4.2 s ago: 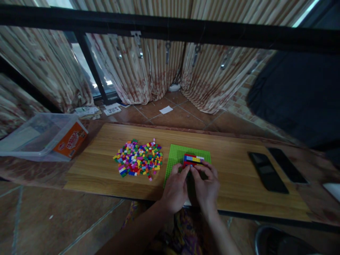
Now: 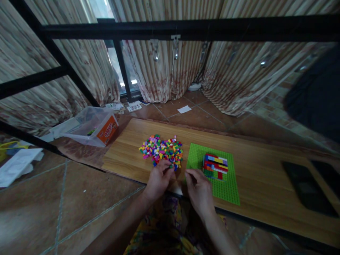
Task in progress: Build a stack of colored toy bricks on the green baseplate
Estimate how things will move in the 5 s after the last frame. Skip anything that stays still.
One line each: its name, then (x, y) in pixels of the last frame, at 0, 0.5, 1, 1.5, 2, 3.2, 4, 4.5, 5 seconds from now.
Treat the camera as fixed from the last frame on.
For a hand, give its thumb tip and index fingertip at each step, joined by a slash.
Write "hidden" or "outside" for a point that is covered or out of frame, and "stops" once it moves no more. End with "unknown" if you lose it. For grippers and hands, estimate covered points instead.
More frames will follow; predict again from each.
small blue brick: (174, 168) (176, 170) (176, 170) (176, 170) (176, 170) (176, 170) (183, 173) (212, 173) (207, 165)
small green brick: (172, 166) (203, 166) hidden hidden hidden hidden hidden hidden hidden
left hand: (173, 169)/(172, 165) (200, 168)/(204, 166) (208, 163)/(210, 166) (207, 163)/(209, 164) (209, 162)/(205, 159) unknown
right hand: (187, 173)/(183, 172) (220, 182)/(216, 179) (231, 173)/(227, 172) (222, 163)/(222, 159) (215, 161)/(218, 156) (203, 182)/(200, 177) (182, 176)/(182, 172) (214, 176)/(213, 173) (211, 166)/(208, 164)

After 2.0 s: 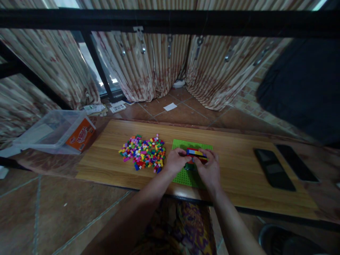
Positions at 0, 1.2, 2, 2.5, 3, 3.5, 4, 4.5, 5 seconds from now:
small blue brick: (159, 170) (159, 170) (166, 172) (193, 168) (188, 161) (189, 161) stops
right hand: (195, 156)/(199, 151) (183, 179)/(182, 174) (164, 175)/(165, 171) (194, 171)/(194, 168) (191, 162)/(189, 160) (195, 160)/(197, 155) stops

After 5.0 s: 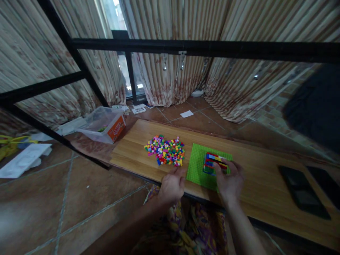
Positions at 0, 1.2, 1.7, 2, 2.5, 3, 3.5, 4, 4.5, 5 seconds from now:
left hand: (183, 177)/(187, 172) (188, 165)/(186, 171) (207, 160)/(206, 160) (208, 162)/(206, 160) (208, 161)/(208, 160) (209, 162)/(207, 161) (210, 158)/(205, 161) (143, 143)/(142, 143) (143, 142)/(144, 139) (143, 143)/(144, 139)
right hand: (215, 163)/(218, 160) (186, 169)/(184, 169) (222, 174)/(219, 173) (230, 175)/(228, 175) (230, 171)/(228, 172) (232, 163)/(231, 161) (229, 167)/(226, 162) (222, 171)/(223, 165) (202, 166)/(202, 161) (175, 158)/(175, 156)

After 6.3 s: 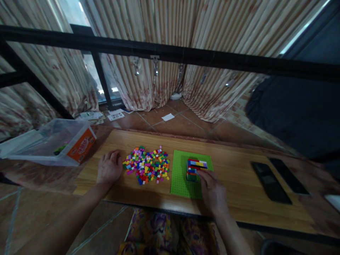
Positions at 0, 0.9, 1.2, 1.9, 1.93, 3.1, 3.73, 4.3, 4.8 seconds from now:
small purple brick: hidden hidden hidden hidden hidden hidden hidden (185, 182) (205, 175)
right hand: (201, 176)/(195, 172) (200, 174)/(197, 171) (201, 174)/(201, 171) (200, 170)/(208, 164) (200, 171)/(207, 164) (154, 186)/(153, 182) (155, 178)/(153, 177) (189, 184)/(187, 179) (207, 175)/(206, 176)

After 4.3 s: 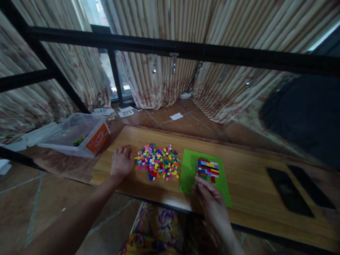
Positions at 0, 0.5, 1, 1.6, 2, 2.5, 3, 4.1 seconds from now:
small purple brick: (195, 181) (216, 176) (212, 171) hidden hidden hidden hidden hidden
right hand: (199, 183)/(197, 178) (219, 176)/(217, 177) (215, 173)/(212, 173) (219, 172)/(221, 173) (213, 171)/(216, 168) (227, 171)/(226, 169) (177, 184)/(173, 182) (168, 177)/(166, 176)

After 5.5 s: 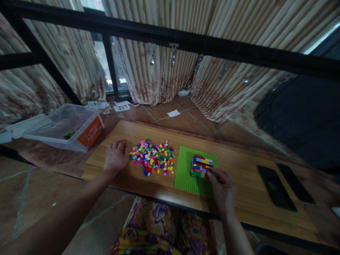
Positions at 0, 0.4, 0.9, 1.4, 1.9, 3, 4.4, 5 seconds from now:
small light green brick: hidden hidden hidden hidden hidden (164, 165) (209, 179) (216, 178)
right hand: (209, 173)/(210, 170) (213, 170)/(212, 167) (210, 168)/(211, 167) (209, 168)/(210, 165) (205, 180)/(204, 177) (163, 165)/(161, 161) (209, 181)/(209, 178) (215, 180)/(215, 177)

